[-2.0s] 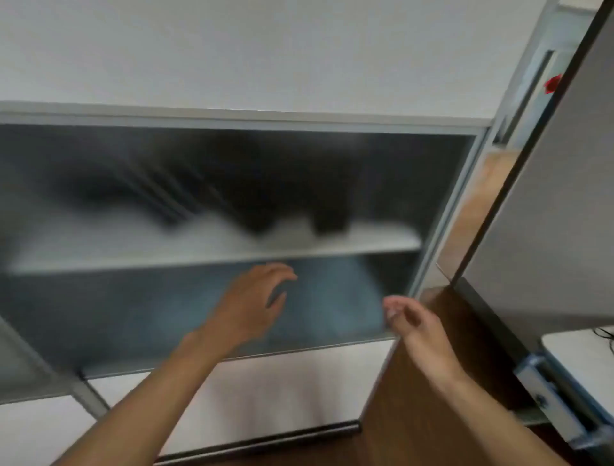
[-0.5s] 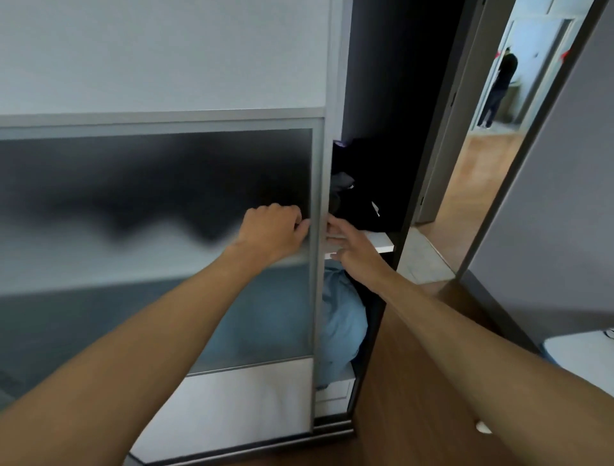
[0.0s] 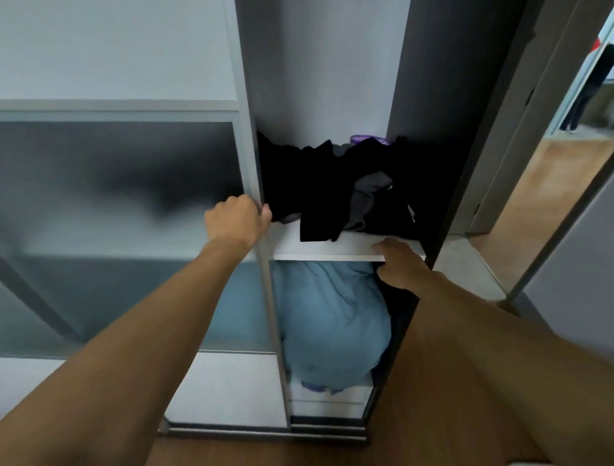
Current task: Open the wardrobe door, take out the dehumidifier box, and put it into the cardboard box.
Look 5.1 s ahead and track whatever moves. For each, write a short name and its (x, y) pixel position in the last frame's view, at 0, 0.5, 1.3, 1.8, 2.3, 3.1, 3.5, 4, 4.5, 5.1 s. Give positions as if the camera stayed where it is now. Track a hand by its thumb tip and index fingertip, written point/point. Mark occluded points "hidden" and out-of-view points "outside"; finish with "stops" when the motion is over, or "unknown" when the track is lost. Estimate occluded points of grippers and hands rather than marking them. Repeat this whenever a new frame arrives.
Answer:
sliding wardrobe door with frosted glass: (125, 240) (67, 247) (120, 221) stops
dehumidifier box with purple lid: (369, 140) (369, 140) (369, 140) (369, 140) (369, 140) (364, 143) (363, 149) (355, 126) (308, 135) (249, 217)
left hand: (265, 204)/(254, 217) (201, 242)/(194, 236) (276, 227)/(264, 209) (270, 166)/(266, 148) (259, 175)/(260, 163) (351, 136)/(347, 132) (355, 140)/(359, 148) (341, 104)/(346, 121) (290, 111)/(295, 125) (224, 204)/(234, 214)
right hand: (381, 269)/(375, 245) (376, 276)/(374, 248) (373, 240)/(371, 247) (349, 177)/(340, 178) (334, 160)/(325, 160) (369, 142)/(372, 146) (359, 153)/(370, 141) (346, 123)/(357, 102) (294, 100)/(312, 96) (269, 198)/(257, 209)

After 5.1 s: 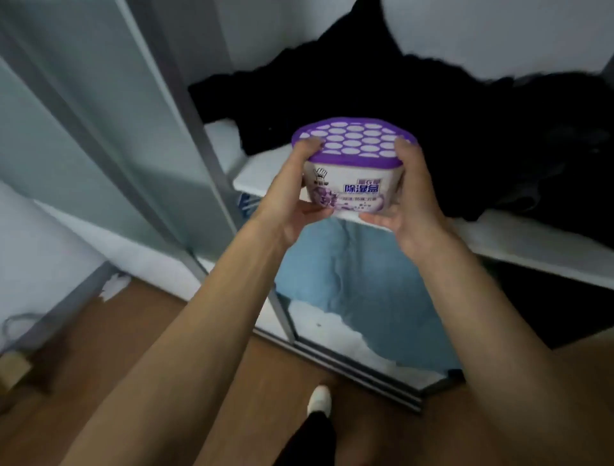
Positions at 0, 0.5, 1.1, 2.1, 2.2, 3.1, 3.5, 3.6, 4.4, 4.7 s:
dehumidifier box with purple lid: (353, 167) (70, 393) outside outside outside outside outside outside outside outside
left hand: (323, 145)/(335, 161) (16, 420)/(44, 397) outside outside outside outside outside outside outside outside
right hand: (392, 144)/(368, 158) (99, 357)/(102, 360) outside outside outside outside outside outside outside outside

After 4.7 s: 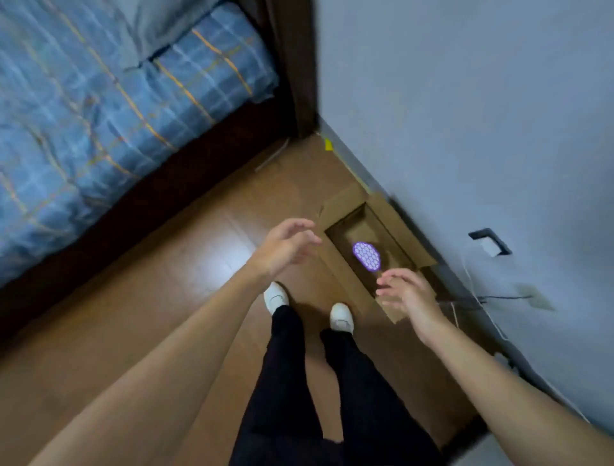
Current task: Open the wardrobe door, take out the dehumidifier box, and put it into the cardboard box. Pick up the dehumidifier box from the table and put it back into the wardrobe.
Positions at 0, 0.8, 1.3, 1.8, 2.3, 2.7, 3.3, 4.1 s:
left hand: (313, 237)/(316, 230) outside outside outside outside outside outside outside
right hand: (387, 281)/(384, 281) outside outside outside outside outside outside outside

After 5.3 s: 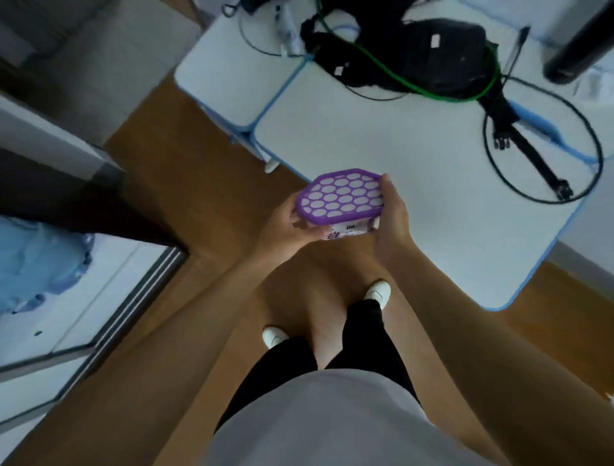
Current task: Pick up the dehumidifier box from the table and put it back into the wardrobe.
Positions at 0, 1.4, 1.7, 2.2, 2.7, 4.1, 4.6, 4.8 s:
dehumidifier box with purple lid: (342, 203) outside outside outside outside outside outside outside

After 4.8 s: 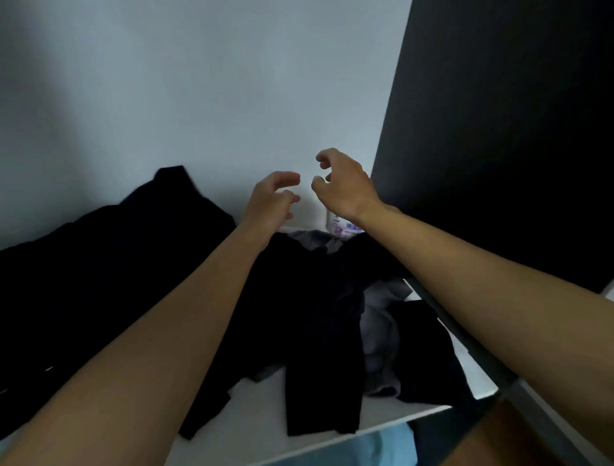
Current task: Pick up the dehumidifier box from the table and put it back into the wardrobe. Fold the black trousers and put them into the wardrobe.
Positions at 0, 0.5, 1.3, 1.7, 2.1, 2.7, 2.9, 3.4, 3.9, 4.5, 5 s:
black trousers: (106, 279) (106, 279) (106, 279) (77, 289) (83, 314) (18, 415) outside outside outside hidden hidden
left hand: (287, 196)/(300, 176) (116, 359)/(133, 333) outside outside outside outside outside unknown
right hand: (316, 176)/(318, 155) (222, 331)/(227, 298) (156, 322)/(159, 278) (160, 284)/(157, 265) (40, 396)/outside outside outside unknown

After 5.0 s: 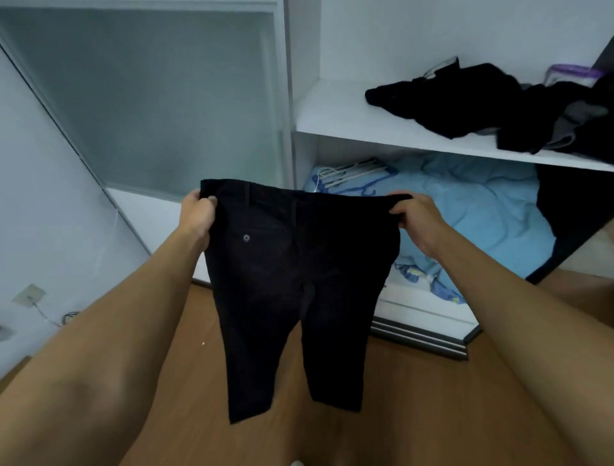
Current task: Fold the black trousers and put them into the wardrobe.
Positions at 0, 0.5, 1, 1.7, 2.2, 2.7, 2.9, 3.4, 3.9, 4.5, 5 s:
black trousers: (302, 274) (333, 272) (351, 247) (366, 261) (371, 229) (374, 234) (376, 268) (391, 273) (396, 286) (395, 291) (398, 287)
left hand: (213, 204)/(222, 193) (289, 199)/(294, 181) (359, 168)/(362, 147) (356, 201)/(335, 193) (356, 166)/(338, 156) (370, 157)/(360, 172) (362, 231)/(357, 240) (359, 193)/(367, 209) (362, 238)/(368, 243) (350, 225)/(370, 237) (343, 254)/(350, 256)
right hand: (393, 215)/(382, 204) (371, 203)/(354, 205) (370, 179)/(366, 170) (399, 193)/(408, 179) (419, 166)/(409, 169) (427, 194)/(419, 203) (427, 207)/(418, 217) (429, 228)/(421, 230) (444, 225)/(435, 235) (460, 236)/(445, 243) (436, 256)/(432, 247)

